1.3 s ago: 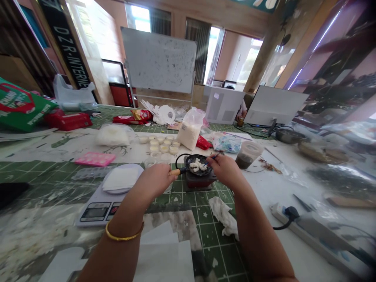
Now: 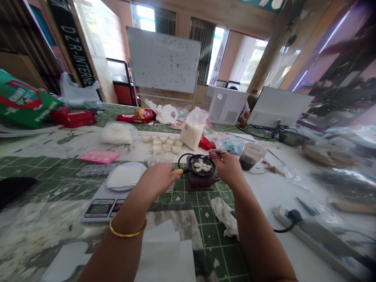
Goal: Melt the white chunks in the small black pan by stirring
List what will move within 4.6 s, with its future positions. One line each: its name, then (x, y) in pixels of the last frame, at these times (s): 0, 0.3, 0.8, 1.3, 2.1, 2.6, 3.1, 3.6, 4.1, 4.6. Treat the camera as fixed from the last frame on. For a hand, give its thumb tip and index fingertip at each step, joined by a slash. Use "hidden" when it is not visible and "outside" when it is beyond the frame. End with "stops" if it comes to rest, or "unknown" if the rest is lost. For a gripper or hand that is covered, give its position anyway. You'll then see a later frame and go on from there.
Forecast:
thin blue stirring stick: (216, 153) (215, 157) (215, 158) (215, 161) (215, 158) (212, 160) (215, 159) (216, 158) (213, 159) (221, 159)
right hand: (212, 154)/(208, 157) (210, 156)/(207, 161) (211, 158)/(208, 163) (212, 158)/(210, 165) (211, 157)/(208, 164) (210, 158)/(208, 165) (212, 158)/(210, 165) (213, 156)/(211, 162) (213, 159)/(212, 165) (223, 152)/(221, 157)

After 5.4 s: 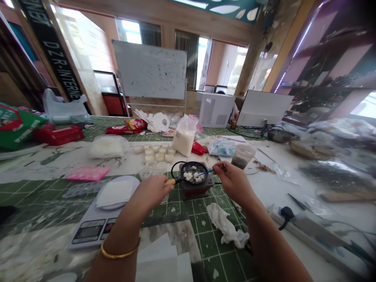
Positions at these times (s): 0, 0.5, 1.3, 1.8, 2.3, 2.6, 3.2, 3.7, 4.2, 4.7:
thin blue stirring stick: (209, 171) (202, 170) (214, 171) (208, 174) (203, 171) (202, 171) (205, 173) (207, 172) (205, 174) (205, 169)
right hand: (216, 167)/(213, 169) (210, 167)/(206, 170) (219, 167)/(216, 170) (217, 171)/(211, 172) (213, 169)/(208, 169) (211, 172)/(205, 171) (213, 171)/(208, 170) (214, 171)/(209, 170) (214, 173)/(209, 173) (210, 170)/(206, 170)

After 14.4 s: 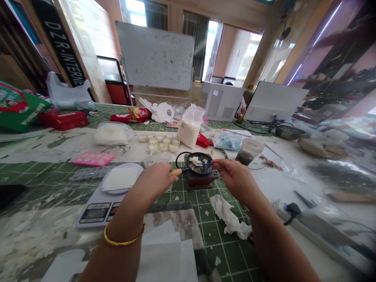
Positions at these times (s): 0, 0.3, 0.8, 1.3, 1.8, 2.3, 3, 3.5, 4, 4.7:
thin blue stirring stick: (209, 164) (207, 163) (214, 164) (216, 169) (216, 162) (217, 161) (213, 166) (212, 167) (216, 159) (213, 168)
right hand: (219, 166)/(213, 164) (219, 165)/(212, 162) (224, 164)/(219, 163) (226, 169)/(220, 168) (225, 165)/(218, 164) (226, 164)/(220, 162) (222, 167)/(216, 165) (222, 168)/(216, 167) (223, 162)/(218, 158) (223, 167)/(218, 166)

